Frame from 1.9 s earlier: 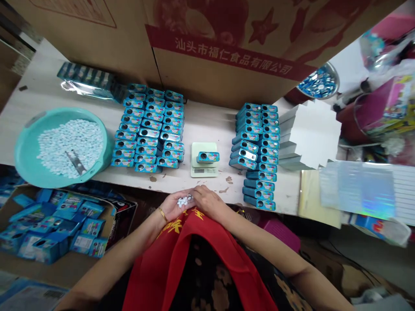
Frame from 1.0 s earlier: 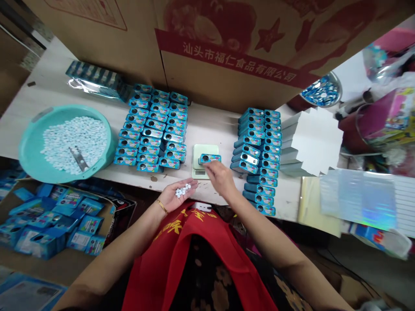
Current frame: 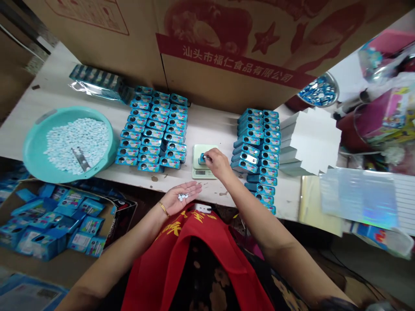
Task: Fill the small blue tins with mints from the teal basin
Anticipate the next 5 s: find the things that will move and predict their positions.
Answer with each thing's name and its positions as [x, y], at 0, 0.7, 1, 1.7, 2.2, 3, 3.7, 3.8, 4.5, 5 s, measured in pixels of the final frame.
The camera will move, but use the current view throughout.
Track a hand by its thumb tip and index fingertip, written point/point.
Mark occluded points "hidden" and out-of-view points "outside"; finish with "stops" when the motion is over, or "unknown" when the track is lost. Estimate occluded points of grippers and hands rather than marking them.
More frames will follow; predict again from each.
left hand: [189, 193]/[196, 183] [189, 188]/[196, 190] [190, 187]/[196, 187] [186, 181]/[194, 179] [190, 187]/[194, 189] [192, 188]/[195, 187] [188, 188]/[193, 187] [187, 190]/[191, 188] [185, 194]/[188, 183] [195, 204]/[200, 188]
right hand: [208, 158]/[203, 156] [190, 202]/[185, 199] [193, 200]/[185, 197] [204, 173]/[198, 169] [194, 198]/[188, 197] [191, 192]/[187, 192] [221, 163]/[218, 159] [216, 180]/[214, 177] [221, 173]/[218, 172] [193, 202]/[189, 201]

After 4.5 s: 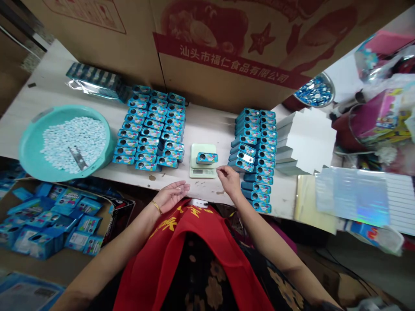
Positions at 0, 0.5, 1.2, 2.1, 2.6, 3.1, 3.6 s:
small blue tin: [207, 158] [207, 158] [207, 158] [165, 171] stops
small blue tin: [241, 166] [241, 166] [241, 166] [241, 166] [238, 164] [202, 159] [205, 159]
handful of white mints: hidden hidden [181, 194] [161, 193] [173, 195] [178, 191] hidden
left hand: [182, 192]/[185, 182] [191, 202]/[197, 187] [184, 184]/[190, 185] [164, 185]/[167, 184] [175, 193]/[178, 187] [178, 187]/[180, 183] [176, 185]/[186, 187]
right hand: [218, 172]/[215, 170] [189, 201]/[186, 199] [193, 181]/[189, 174] [166, 179]/[163, 169] [238, 167]/[239, 168] [197, 167]/[194, 163] [186, 196]/[183, 194]

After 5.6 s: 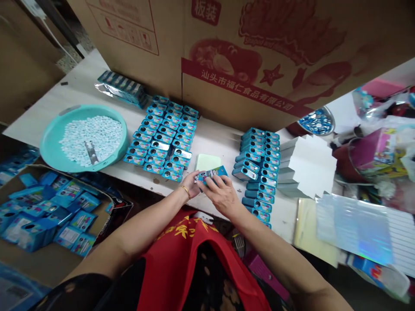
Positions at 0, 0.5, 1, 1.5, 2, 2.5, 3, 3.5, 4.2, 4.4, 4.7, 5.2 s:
small blue tin: [211, 176] [217, 171] [211, 166] [211, 166] [211, 166] [211, 166] [211, 166] [211, 166] [209, 166] [210, 164] [214, 128] [205, 119]
handful of white mints: hidden [193, 178] [187, 199] [186, 203] [190, 201] [187, 201] [189, 208] [189, 206] [183, 196] [170, 203] [161, 200] [162, 196]
left hand: [201, 170]/[206, 172] [195, 169]/[199, 169] [190, 192]/[194, 190] [190, 197]/[193, 195] [193, 195]/[199, 193] [190, 195]/[196, 193] [196, 206]/[202, 200] [194, 204]/[202, 197] [187, 187]/[191, 190] [177, 192]/[177, 196] [165, 189]/[166, 193] [169, 188]/[168, 191]
right hand: [209, 188]/[197, 182] [222, 175]/[223, 167] [203, 194]/[201, 183] [193, 206]/[189, 203] [203, 198]/[199, 196] [208, 163]/[204, 162] [197, 208]/[191, 201] [202, 203]/[195, 200] [207, 177]/[208, 164] [215, 164]/[214, 155] [218, 129]/[219, 122] [238, 145]/[236, 141]

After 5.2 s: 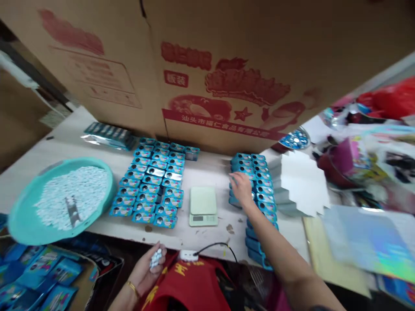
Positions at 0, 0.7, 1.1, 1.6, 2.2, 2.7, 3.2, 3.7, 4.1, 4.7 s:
small blue tin with silver top: [237, 200] [236, 202] [208, 208] [208, 208] [208, 208] [208, 208] [208, 208] [205, 209] [203, 188] [193, 161]
handful of white mints: [156, 257] [178, 251] [182, 248] [181, 261] [187, 258] [188, 244] [178, 260] [172, 262] [163, 259] [166, 251]
left hand: [163, 245]/[163, 248] [182, 240]/[185, 240] [183, 236]/[189, 234] [186, 246]/[190, 247] [191, 242]/[194, 244] [191, 231]/[198, 232] [183, 246]/[185, 250] [175, 247]/[178, 248] [166, 245]/[168, 247] [171, 240]/[172, 240]
right hand: [229, 179]/[227, 174] [236, 208]/[233, 206] [200, 224]/[195, 218] [191, 257]/[185, 252] [198, 254]/[192, 251] [209, 208]/[206, 205] [223, 226]/[218, 223] [209, 210]/[205, 204] [204, 192]/[202, 183] [241, 196]/[241, 193]

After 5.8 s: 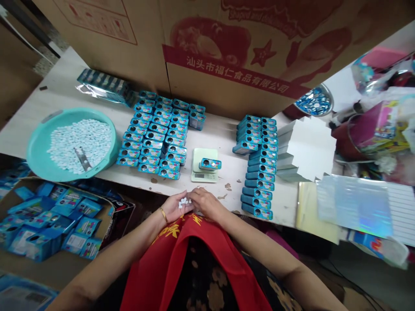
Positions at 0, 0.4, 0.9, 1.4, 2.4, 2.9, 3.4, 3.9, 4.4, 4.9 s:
small blue tin: [210, 165] [210, 165] [210, 165] [202, 153] [196, 126] stops
small blue tin: [245, 148] [245, 148] [245, 148] [245, 148] [207, 160] [209, 162] [209, 162] [209, 162] [204, 169] [211, 170]
handful of white mints: [185, 202] [189, 197] [185, 196] [168, 194] [181, 190] [179, 198] [182, 201] [185, 190] [188, 180] hidden
left hand: [188, 192]/[192, 193] [194, 187]/[199, 189] [189, 186]/[191, 190] [172, 184]/[173, 187] [183, 182]/[188, 181] [183, 186]/[186, 188] [187, 191]/[193, 191] [187, 180]/[192, 183] [189, 170]/[193, 170] unknown
right hand: [194, 203]/[187, 198] [202, 192]/[194, 190] [212, 169]/[210, 164] [206, 155]/[204, 146] [214, 163]/[212, 163] [187, 200]/[179, 194] [202, 185]/[197, 183] [206, 178]/[205, 168] [211, 173]/[203, 164] [215, 178]/[205, 169]

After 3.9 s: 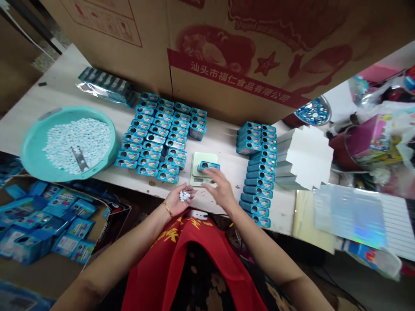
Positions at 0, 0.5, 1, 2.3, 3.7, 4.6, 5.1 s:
small blue tin: [209, 167] [204, 174] [211, 176] [196, 138] stops
small blue tin: [249, 147] [249, 147] [249, 147] [249, 147] [249, 147] [234, 176] [237, 180]
pale green digital scale: [204, 169] [204, 169] [204, 169] [204, 169] [206, 168] [220, 177] [229, 183]
handful of white mints: [184, 195] [187, 185] hidden [184, 212] hidden hidden [202, 210]
left hand: [186, 184]/[191, 188] [188, 175]/[192, 175] unknown
right hand: [205, 184]/[205, 174] [211, 179]/[204, 169] [215, 184]/[205, 175] [192, 215]/[187, 206] [227, 150]/[226, 143] [235, 178]/[232, 178] [209, 217]/[205, 206]

